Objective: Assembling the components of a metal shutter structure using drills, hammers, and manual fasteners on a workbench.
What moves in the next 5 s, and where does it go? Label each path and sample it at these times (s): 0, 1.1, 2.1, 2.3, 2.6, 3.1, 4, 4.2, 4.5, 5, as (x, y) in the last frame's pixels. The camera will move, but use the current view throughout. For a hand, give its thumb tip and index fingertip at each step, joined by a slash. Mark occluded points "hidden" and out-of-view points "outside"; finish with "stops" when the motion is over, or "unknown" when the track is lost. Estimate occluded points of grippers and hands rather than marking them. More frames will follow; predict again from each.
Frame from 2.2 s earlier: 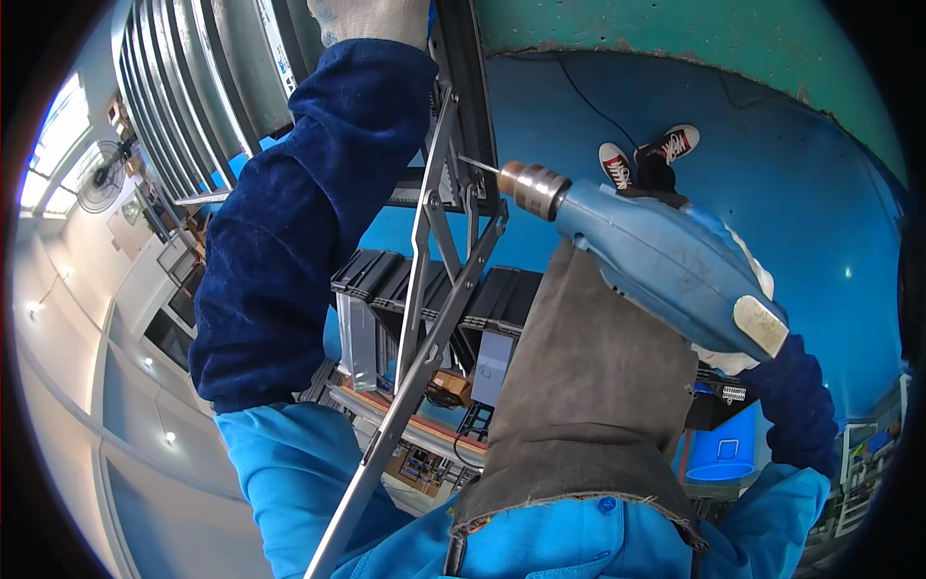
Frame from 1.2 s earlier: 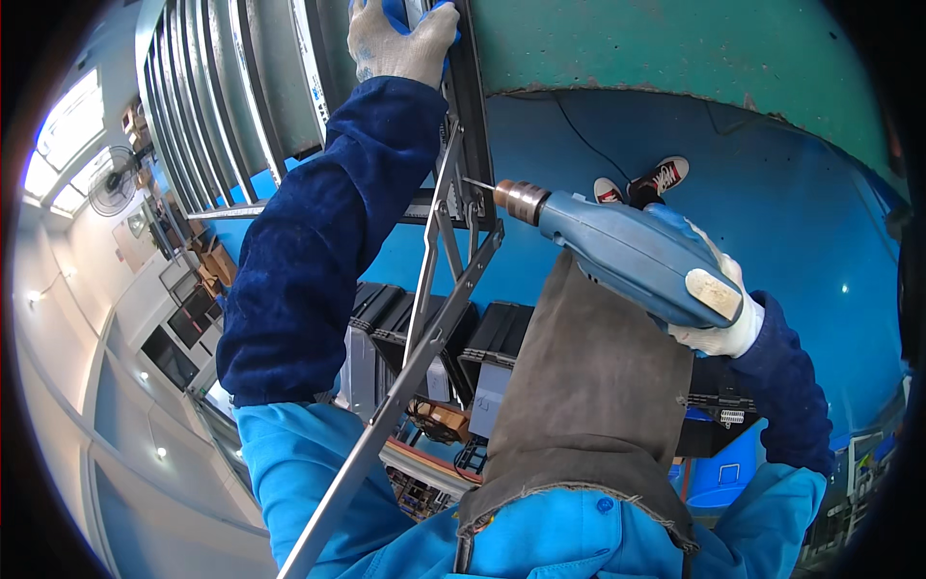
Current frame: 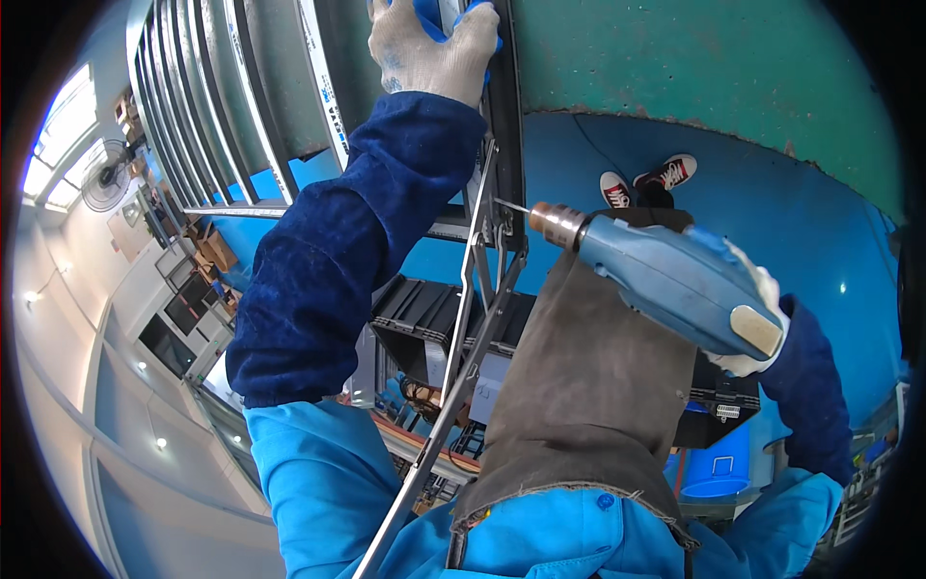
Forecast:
blue electric drill: (663, 275) (664, 265) (662, 258) (659, 272) (661, 260) (660, 258) (716, 309) (723, 328) (708, 331) (717, 347)
left hand: (490, 10)/outside (481, 6)/outside (483, 5)/outside (488, 8)/outside outside (483, 7)/outside (446, 10)/outside (344, 107)/(314, 62) (591, 359)/(603, 338) unknown
right hand: (713, 350)/(687, 257) (695, 357)/(684, 249) (700, 358)/(687, 241) (694, 358)/(689, 247) (700, 353)/(685, 244) (702, 351)/(686, 235) (720, 376)/(716, 317) (714, 381)/(714, 336) (693, 378)/(694, 342) (701, 370)/(700, 354)

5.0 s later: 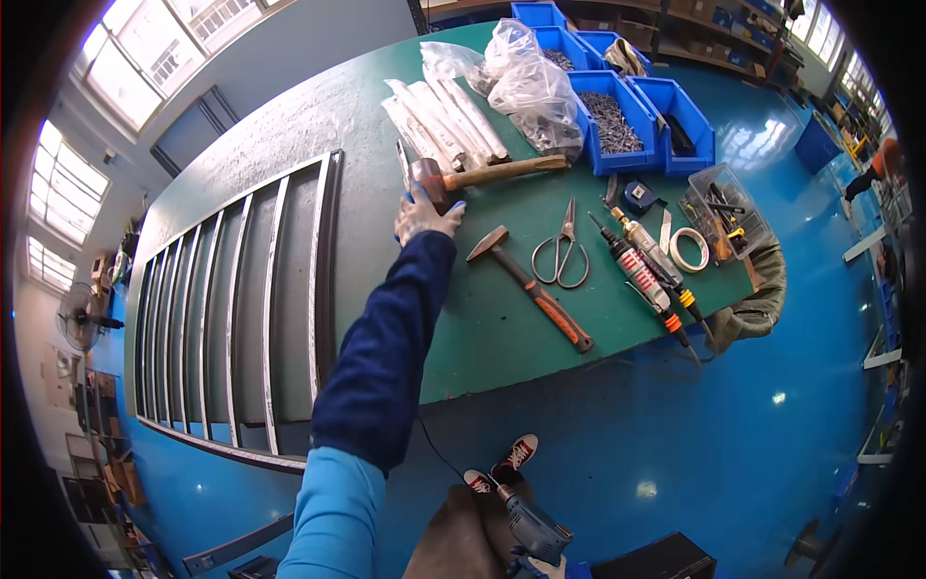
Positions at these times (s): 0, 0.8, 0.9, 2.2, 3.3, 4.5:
blue electric drill: (534, 530) (551, 520) (552, 520) (556, 519) (471, 506) (415, 473)
wooden-handled mallet: (463, 179) (528, 158) (529, 158) (528, 150) hidden hidden
left hand: (461, 206)/(410, 182) (505, 122)/(482, 90) (507, 128)/(484, 98) (545, 219)/(512, 188) (273, 398)/(270, 381) (326, 348)/(319, 328)
right hand: (527, 548)/(523, 540) (547, 536)/(542, 526) (547, 537)/(541, 527) (543, 546)/(542, 530) (488, 535)/(472, 518) (449, 488)/(432, 453)

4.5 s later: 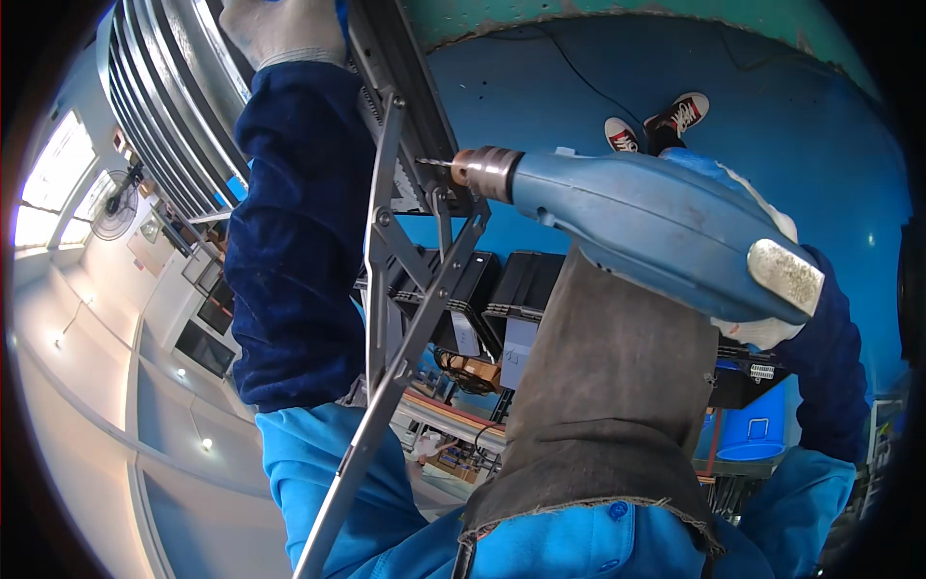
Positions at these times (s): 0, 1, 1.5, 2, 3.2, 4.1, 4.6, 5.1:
blue electric drill: (651, 224) (658, 212) (649, 195) (726, 221) hidden hidden outside hidden
right hand: (735, 303)/(700, 176) (697, 344)/(691, 188) (712, 315)/(679, 165) (763, 365)/(741, 231) (584, 201)/(578, 150) (477, 219)/(468, 165) unknown

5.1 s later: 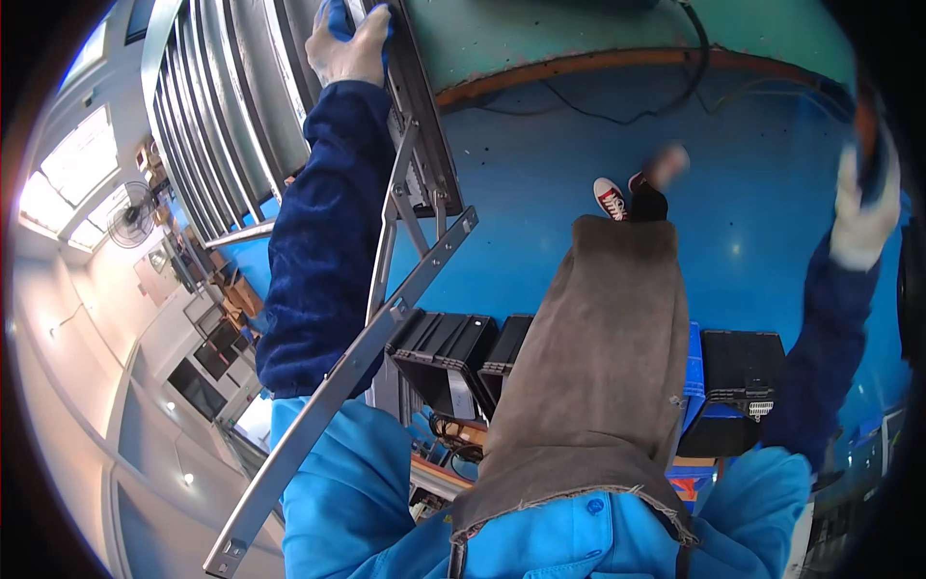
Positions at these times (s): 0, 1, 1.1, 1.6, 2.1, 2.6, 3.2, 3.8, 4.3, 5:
hammer with orange and black handle: (689, 29) (527, 282) (527, 277) (525, 280) (522, 280) (516, 277) (515, 275) (515, 278) stops
left hand: (371, 11)/outside (361, 10)/outside (361, 10)/outside (367, 9)/outside (338, 8)/outside (352, 3)/outside outside (351, 0)/outside (346, 0)/outside (370, 1)/outside

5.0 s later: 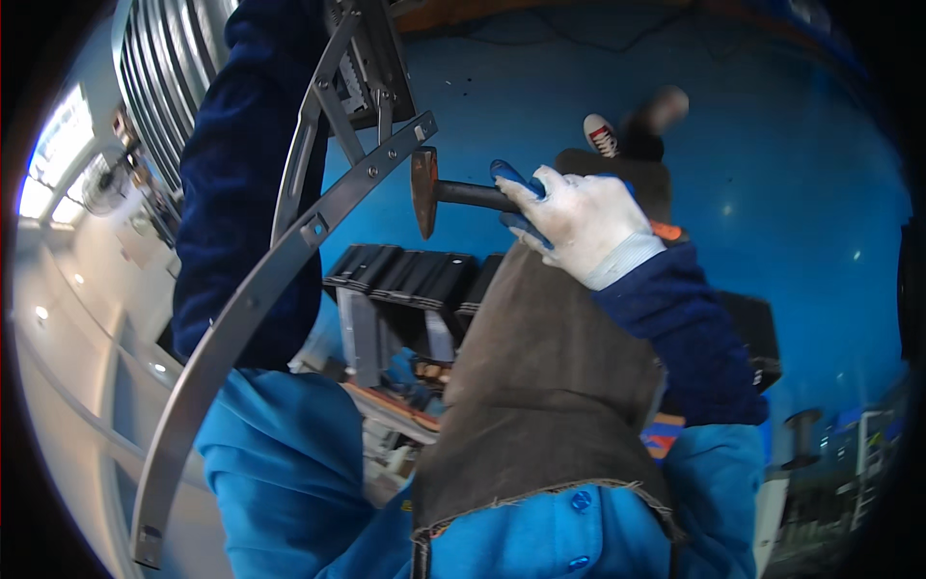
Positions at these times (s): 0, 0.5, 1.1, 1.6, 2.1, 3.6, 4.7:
hammer with orange and black handle: (495, 198) (504, 186) (493, 183) (499, 183) (538, 200) hidden hidden
right hand: (523, 221)/(511, 178) (528, 213)/(515, 165) (519, 208)/(509, 170) (527, 209)/(512, 165) (574, 227)/(562, 182) unknown

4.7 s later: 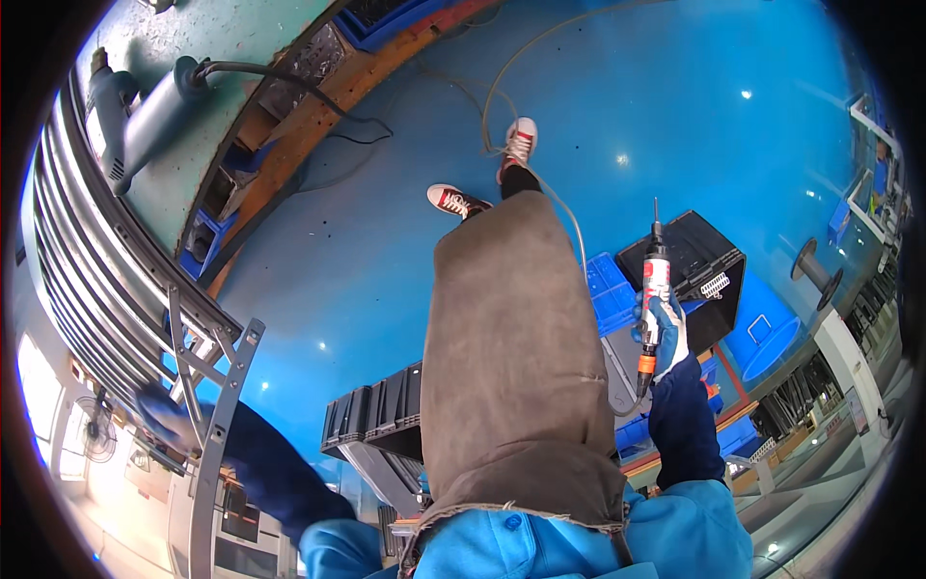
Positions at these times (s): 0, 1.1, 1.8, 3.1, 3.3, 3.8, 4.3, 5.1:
red and black pneumatic screwdriver: (655, 289) (627, 86) (418, 214) hidden hidden hidden hidden hidden
silver and brass pneumatic screwdriver: hidden hidden hidden hidden hidden hidden (717, 30) (327, 284)
left hand: (170, 362)/(141, 352) (638, 155)/(617, 139) (393, 215)/(401, 209) (463, 257)/(431, 245) (480, 261)/(449, 247) (455, 295)/(434, 289) (214, 437)/(196, 443) (132, 222)/(99, 210)
right hand: (650, 300)/(651, 281) (644, 120)/(631, 72) (647, 64)/(645, 46) (287, 67)/(289, 56) (400, 69)/(394, 53) unknown

